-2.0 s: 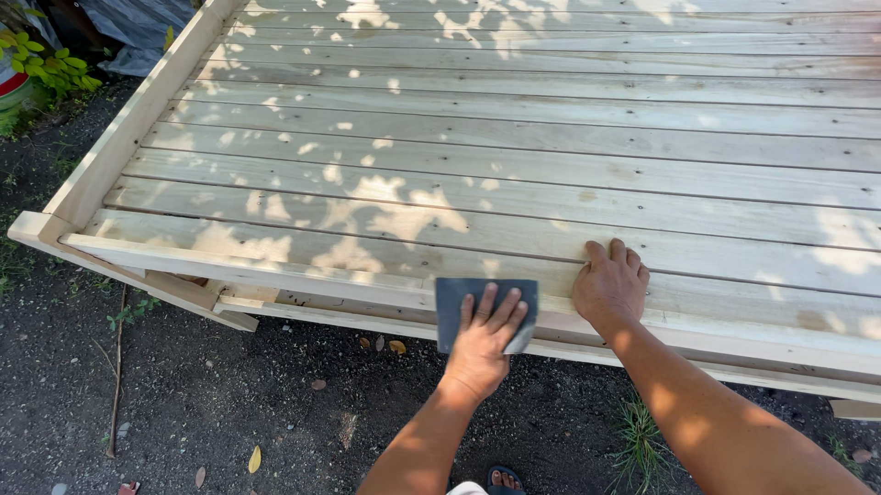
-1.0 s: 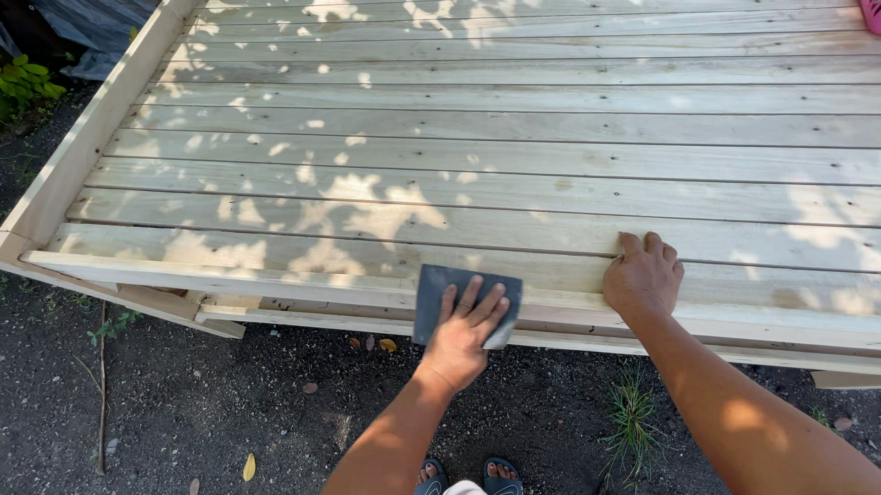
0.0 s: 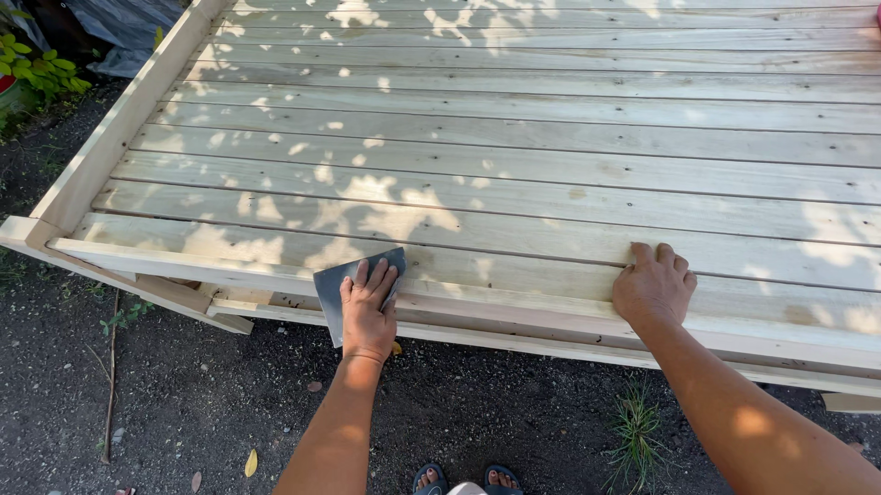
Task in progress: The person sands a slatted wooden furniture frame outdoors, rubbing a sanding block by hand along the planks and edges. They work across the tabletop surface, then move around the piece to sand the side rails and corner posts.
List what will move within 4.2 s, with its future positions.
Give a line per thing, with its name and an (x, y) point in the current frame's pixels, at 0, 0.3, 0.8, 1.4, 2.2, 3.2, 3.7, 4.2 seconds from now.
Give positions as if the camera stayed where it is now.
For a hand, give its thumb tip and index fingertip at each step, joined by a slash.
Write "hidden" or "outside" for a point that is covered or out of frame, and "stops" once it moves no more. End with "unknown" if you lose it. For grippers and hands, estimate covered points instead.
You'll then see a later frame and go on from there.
gray sandpaper sheet: (358, 292) (481, 299) (474, 298) (485, 300) (333, 287) (483, 296) (591, 306) (600, 305)
left hand: (403, 283)/(404, 249) (516, 302)/(526, 269) (511, 297)/(513, 260) (521, 308)/(524, 271) (377, 260)/(374, 230) (517, 309)/(531, 273) (619, 334)/(640, 301) (614, 342)/(648, 320)
right hand: (626, 261)/(635, 235) (629, 259)/(637, 233) (628, 260)/(637, 236) (628, 258)/(638, 236) (625, 257)/(636, 237) (673, 271)/(662, 243) (699, 285)/(695, 247) (697, 273)/(694, 248)

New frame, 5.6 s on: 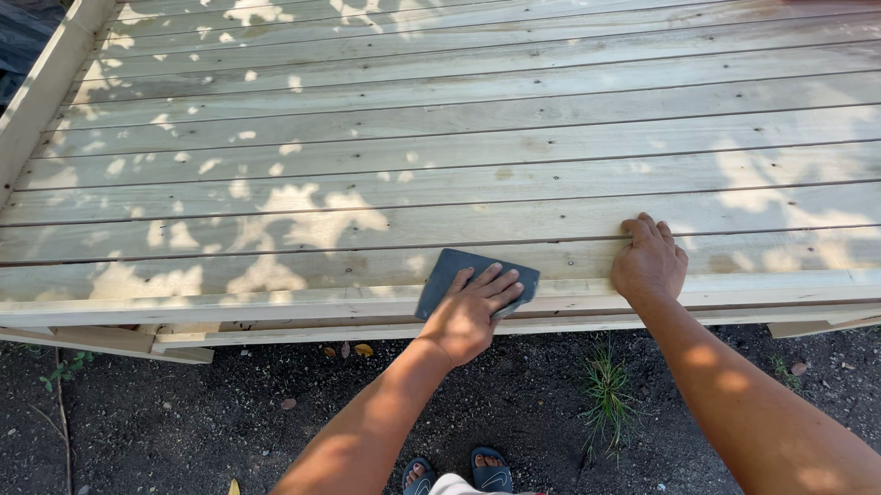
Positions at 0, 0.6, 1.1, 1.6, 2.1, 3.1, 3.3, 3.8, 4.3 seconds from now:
gray sandpaper sheet: (476, 286) (458, 288) (469, 290) (482, 280) (350, 283) (233, 282) (304, 277) (266, 279) (217, 285)
left hand: (508, 316)/(526, 285) (483, 317)/(504, 282) (499, 303)/(517, 268) (524, 285)/(523, 264) (392, 263)/(391, 256) (272, 262)/(280, 254) (341, 273)/(349, 254) (305, 266)/(312, 255) (256, 268)/(264, 257)
right hand: (631, 234)/(622, 210) (644, 231)/(628, 213) (647, 232)/(635, 216) (644, 231)/(639, 218) (643, 229)/(640, 214) (454, 240)/(491, 207) (423, 241)/(459, 208) (418, 243)/(448, 210) (426, 244)/(452, 211)

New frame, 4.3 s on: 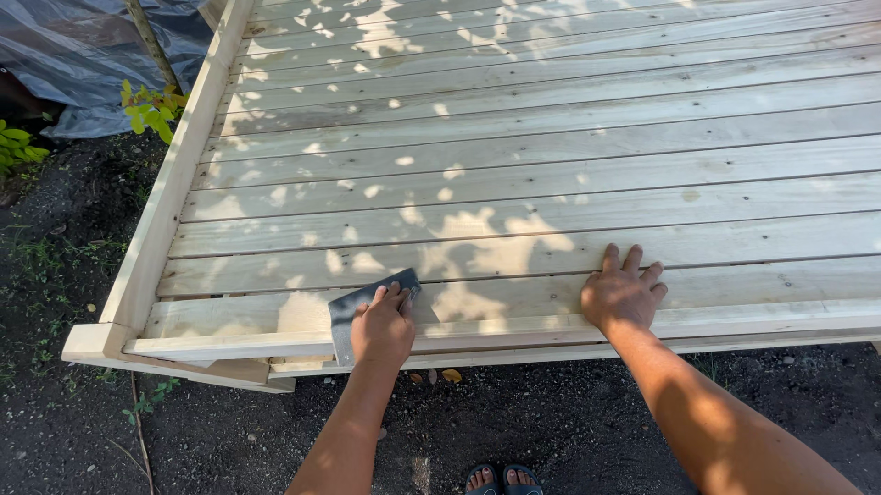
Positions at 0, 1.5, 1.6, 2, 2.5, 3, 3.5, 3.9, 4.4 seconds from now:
gray sandpaper sheet: (372, 312) (375, 325) (281, 337) (357, 322) (340, 320) (311, 287) (235, 276) (275, 263) (285, 266)
left hand: (413, 294)/(410, 282) (417, 310)/(414, 298) (317, 307)/(320, 291) (388, 316)/(391, 291) (367, 335)/(373, 304) (345, 290)/(344, 254) (274, 257)/(259, 228) (305, 256)/(310, 224) (314, 268)/(324, 237)
right hand: (594, 267)/(613, 232) (599, 262)/(616, 230) (594, 259)/(613, 229) (460, 269)/(484, 233) (444, 270)/(476, 238) (445, 276)/(476, 243) (439, 278)/(457, 236) (416, 274)/(414, 228) (367, 278)/(374, 230)

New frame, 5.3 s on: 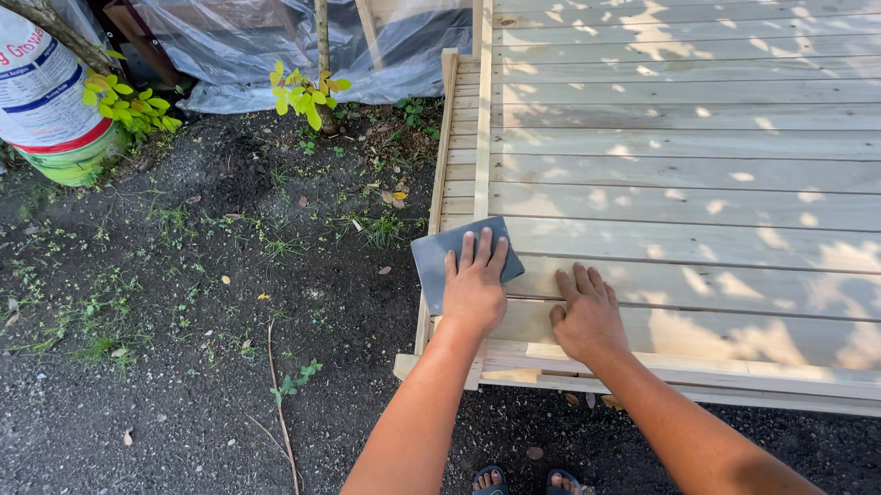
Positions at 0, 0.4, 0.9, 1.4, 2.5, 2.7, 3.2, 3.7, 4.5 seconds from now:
gray sandpaper sheet: (465, 263) (463, 304) (459, 288) (457, 283) (440, 338) (440, 313) (440, 292) (447, 292) (439, 302)
left hand: (497, 287)/(502, 241) (492, 317)/(494, 278) (491, 305)/(484, 270) (486, 297)/(488, 258) (474, 351)/(467, 305) (459, 308)/(451, 270) (444, 296)/(443, 293) (451, 300)/(447, 283) (446, 303)/(450, 302)
right hand: (551, 303)/(557, 260) (548, 297)/(552, 256) (545, 297)/(548, 256) (544, 293)/(546, 252) (506, 310)/(513, 266) stops

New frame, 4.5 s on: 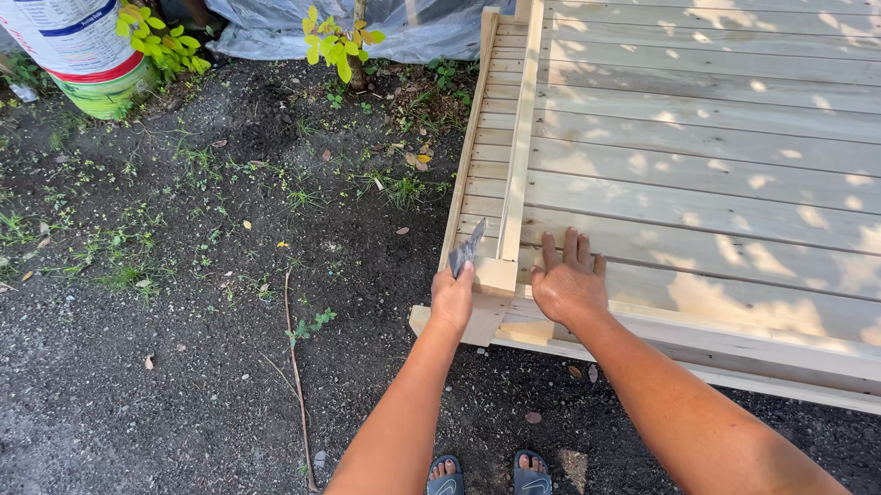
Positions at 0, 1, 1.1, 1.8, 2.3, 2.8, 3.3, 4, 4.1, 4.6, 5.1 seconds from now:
gray sandpaper sheet: (465, 252) (464, 260) (461, 281) (467, 248) (470, 249) (461, 264) (455, 278) (463, 264) (464, 269) (477, 290) (450, 286)
left hand: (472, 253)/(475, 254) (475, 255)/(476, 251) (473, 271)/(476, 252) (477, 253)/(480, 260) (477, 254)/(473, 237) (469, 260)/(478, 266) (463, 271)/(471, 273) (504, 267)/(496, 247) (501, 267)/(495, 233) (499, 315)/(513, 260) (454, 330)/(490, 288)

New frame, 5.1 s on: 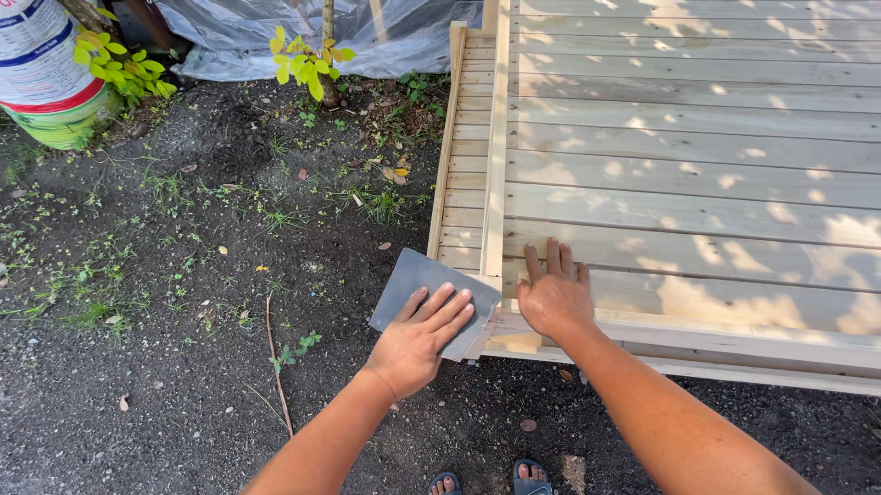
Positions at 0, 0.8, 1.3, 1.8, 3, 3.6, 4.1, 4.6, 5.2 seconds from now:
gray sandpaper sheet: (435, 304) (476, 297) (456, 296) (435, 306) (481, 301) (428, 299) (446, 299) (475, 299) (470, 300)
left hand: (441, 348)/(476, 303) (473, 339)/(516, 307) (449, 340)/(497, 312) (435, 337)/(475, 304) (467, 343)/(520, 322) (413, 337)/(465, 319) (430, 342)/(479, 322) (467, 340)/(516, 322) (453, 346)/(504, 324)
right hand: (515, 274)/(527, 231) (519, 270)/(520, 231) (525, 268)/(522, 233) (522, 266)/(519, 233) (563, 265)/(570, 226) (560, 267)/(569, 230) stops

